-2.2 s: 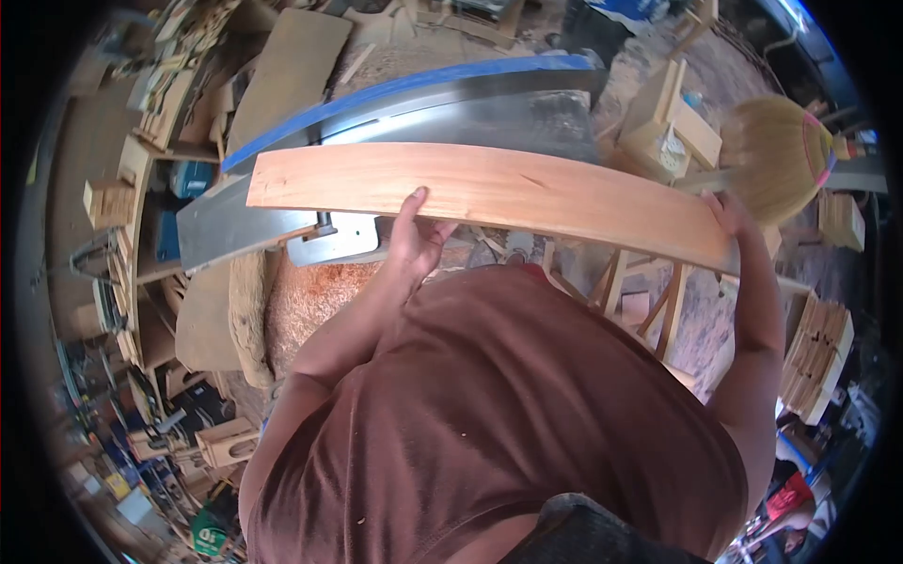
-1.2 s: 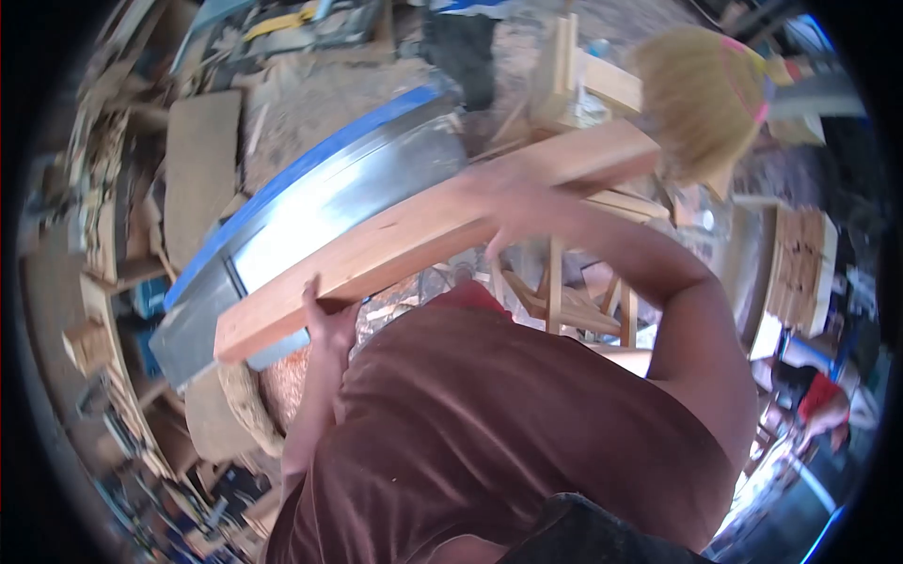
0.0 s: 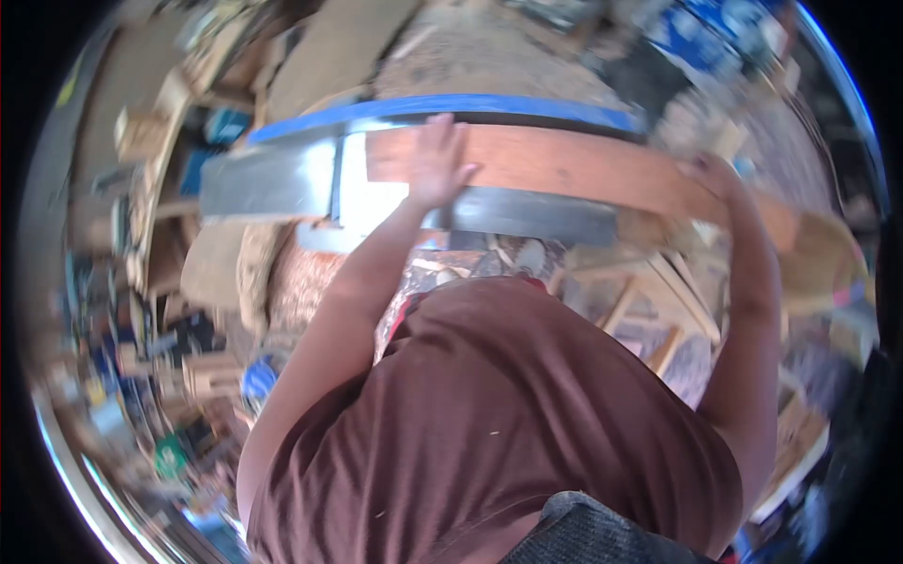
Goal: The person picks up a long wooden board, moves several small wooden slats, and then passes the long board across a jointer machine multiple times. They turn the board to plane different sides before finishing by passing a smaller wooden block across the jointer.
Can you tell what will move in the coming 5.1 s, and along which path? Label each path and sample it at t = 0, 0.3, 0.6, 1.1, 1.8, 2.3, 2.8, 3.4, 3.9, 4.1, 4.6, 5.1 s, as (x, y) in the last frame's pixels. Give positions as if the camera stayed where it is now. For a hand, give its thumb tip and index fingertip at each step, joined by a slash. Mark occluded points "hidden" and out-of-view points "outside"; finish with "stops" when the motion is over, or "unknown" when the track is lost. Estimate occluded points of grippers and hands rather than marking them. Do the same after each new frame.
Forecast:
long wooden board: (586, 166) (614, 176) (594, 167) (602, 168) (630, 170) (622, 168) (623, 170) (645, 180) (616, 171) (632, 178) (594, 166) (582, 160)
unfinished wooden stool: (652, 303) (652, 303) (652, 303) (614, 392) (638, 362) (651, 360) (670, 361) (679, 341) stops
straw broom with pink binding: (821, 265) (821, 265) (821, 265) (821, 265) (821, 265) (821, 265) (821, 265) (821, 265) (847, 250) (855, 223) (826, 213) (826, 213)
left hand: (474, 161)/(460, 121) (474, 159)/(468, 127) (480, 168)/(479, 134) (481, 173)/(485, 133) (482, 177)/(484, 133) (477, 175)/(480, 132) stops
right hand: (683, 164)/(694, 159) (657, 204)/(674, 183) (648, 370)/(668, 365) (599, 427)/(599, 435) (603, 400)/(604, 418) (649, 406)/(652, 420) (675, 401)/(667, 424) (741, 367)/(758, 381) (840, 254)/(845, 257) (848, 250)/(851, 256) (777, 199)/(789, 189) (687, 215)/(677, 151)

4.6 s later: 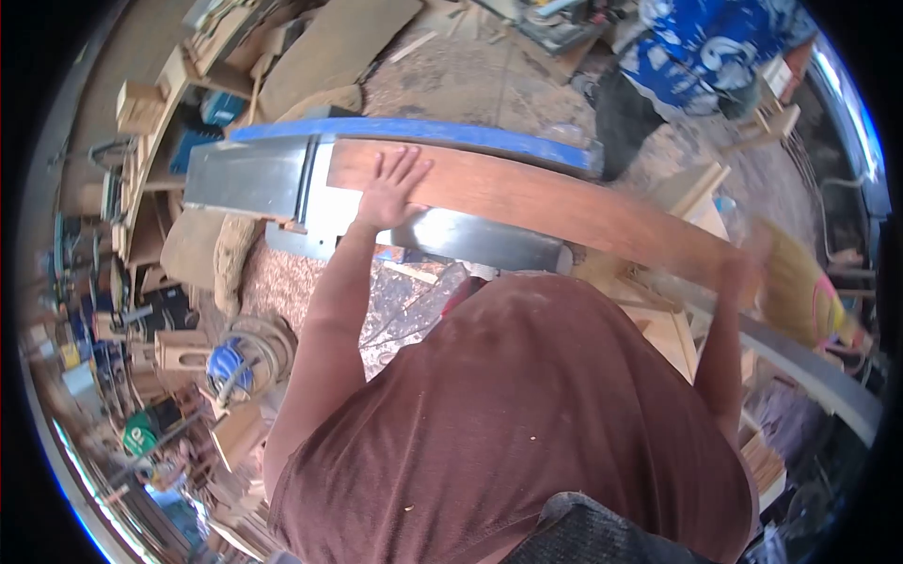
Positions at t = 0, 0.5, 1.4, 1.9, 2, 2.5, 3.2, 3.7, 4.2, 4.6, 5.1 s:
long wooden board: (543, 200) (529, 194) (526, 231) (557, 230) (559, 225) (503, 227) (511, 267) (400, 230) (301, 405) (300, 304) (317, 234)
left hand: (430, 208)/(428, 157) (426, 206)/(428, 156) (441, 213)/(418, 209) (557, 252)/(559, 200) (558, 250)/(558, 200) (513, 254)/(485, 205) (431, 346)/(367, 278) (326, 313)/(375, 192) (234, 298)/(323, 123) (228, 276)/(232, 214) (249, 235)/(272, 192)
right hand: (741, 250)/(757, 241) (637, 257)/(634, 192) (642, 256)/(596, 206) (641, 245)/(593, 225) (642, 242)/(597, 221) (702, 243)/(697, 200) (703, 220)/(684, 167) (560, 262)/outside unknown

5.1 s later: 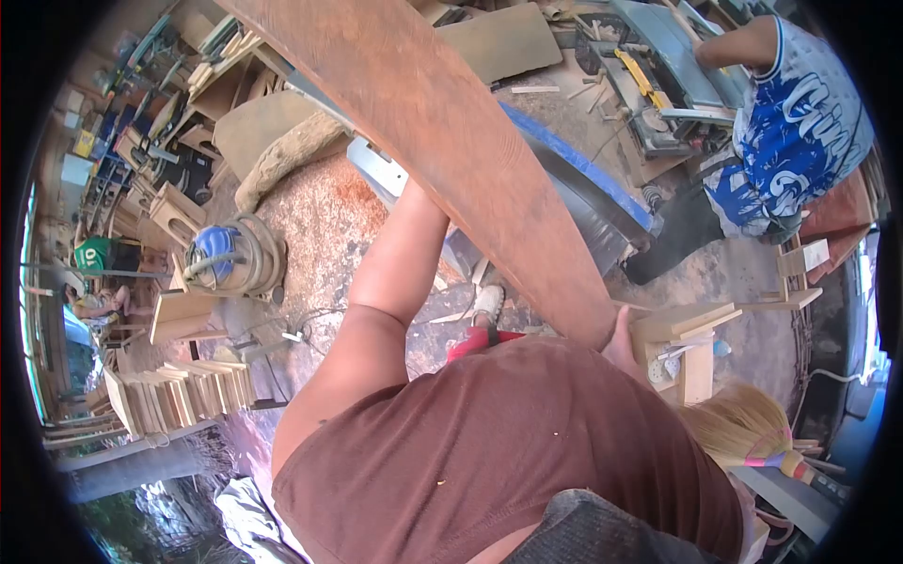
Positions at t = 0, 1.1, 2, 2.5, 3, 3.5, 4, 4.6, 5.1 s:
long wooden board: (444, 141) (601, 248) (595, 242) (589, 224) (531, 173) (493, 146) (483, 141) (522, 184) (536, 186)
left hand: (426, 88)/(464, 77) (539, 186)/(521, 183) (541, 160)/(512, 130) (535, 152)/(504, 126) (479, 134)/(484, 122) (473, 116)/(473, 111) (470, 118)/(468, 110) (428, 226)/(424, 228) (439, 218)/(426, 226)
right hand: (618, 306)/(587, 307) (739, 364)/(728, 375) (734, 359)/(726, 372) (736, 339)/(738, 346) (485, 169)/(481, 134) (488, 168)/(495, 141) (476, 162)/(487, 143) (484, 158)/(478, 136) (483, 157)/(479, 135)

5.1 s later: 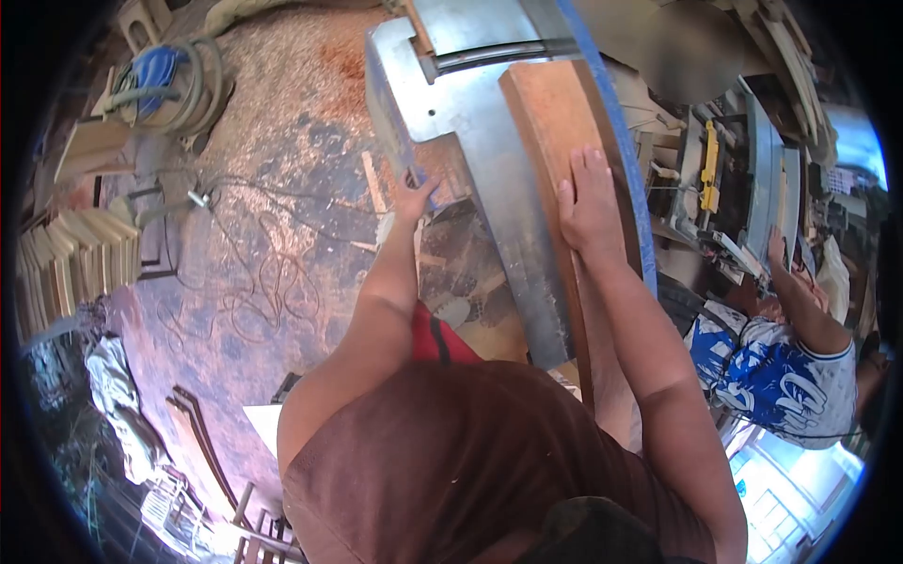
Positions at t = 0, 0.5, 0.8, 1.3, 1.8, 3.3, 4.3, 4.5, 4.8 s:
long wooden board: (600, 268) (603, 287) (603, 286) (604, 256) (595, 225) (588, 189) (566, 155) (559, 141) (560, 127)
left hand: (437, 174)/(412, 166) (480, 181)/(470, 168) (610, 155)/(602, 153) (607, 153)/(605, 140) (596, 111)/(593, 97) (613, 150)/(605, 142) (596, 260)/(607, 236) (608, 249)/(616, 212) (611, 234)/(618, 199)
right hand: (564, 181)/(578, 149) (564, 184)/(580, 153) (568, 182)/(584, 151) (588, 298)/(602, 267) (584, 248)/(594, 219) (568, 159)/(576, 136) (543, 86)/(545, 69) (540, 80)/(543, 61) (537, 70)/(539, 54)

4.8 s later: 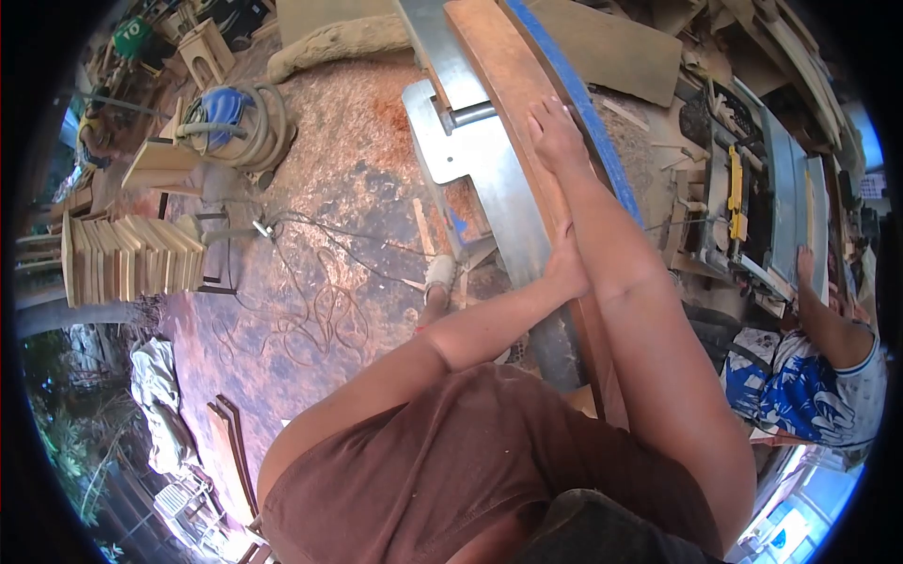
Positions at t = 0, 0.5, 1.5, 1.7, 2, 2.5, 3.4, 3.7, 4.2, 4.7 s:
long wooden board: (553, 162) (559, 177) (590, 256) (589, 227) (581, 207) (568, 169) (543, 108) (528, 90) (512, 64) (504, 46)
left hand: (608, 255)/(611, 221) (604, 246)/(605, 211) (609, 231)/(608, 198) (608, 225)/(607, 193) (599, 205)/(591, 165) (567, 193)/(568, 122) unknown
right hand: (532, 115)/(533, 100) (538, 121)/(537, 104) (607, 409)/(618, 391) (607, 401)/(618, 386) (605, 382)/(615, 368) (593, 348)/(605, 329) (575, 291)/(588, 266) (566, 274)/(582, 248) (560, 231)/(569, 209) (549, 189)/(558, 169)

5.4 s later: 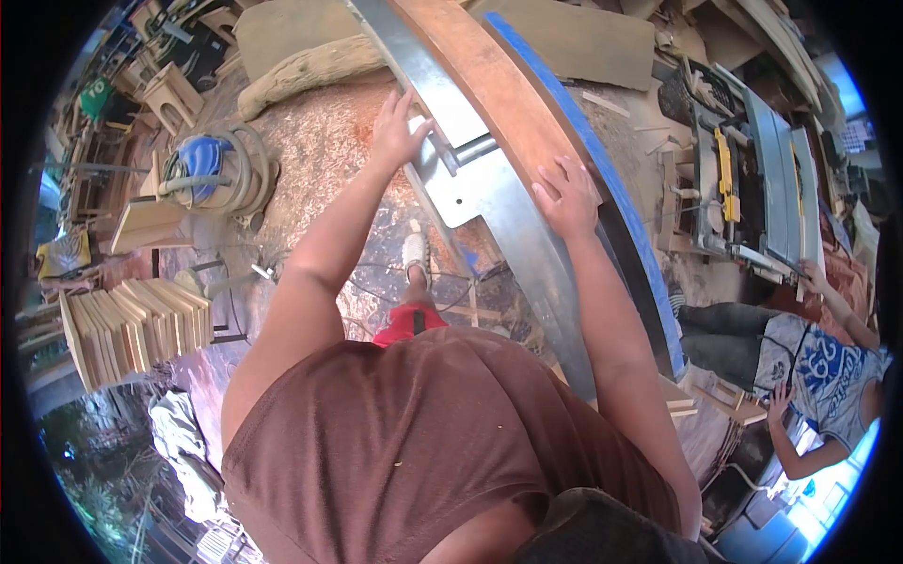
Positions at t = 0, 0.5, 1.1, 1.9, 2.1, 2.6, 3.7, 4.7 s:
long wooden board: (477, 68) (465, 57) (458, 50) (452, 45) (449, 42) (440, 36) outside (322, 10)
left hand: (432, 121)/(410, 88) (375, 287)/(355, 269) (383, 287)/(368, 272) unknown
right hand: (538, 185)/(543, 167) (519, 154)/(523, 137) (502, 129)/(503, 110) (488, 109)/(489, 90) unknown

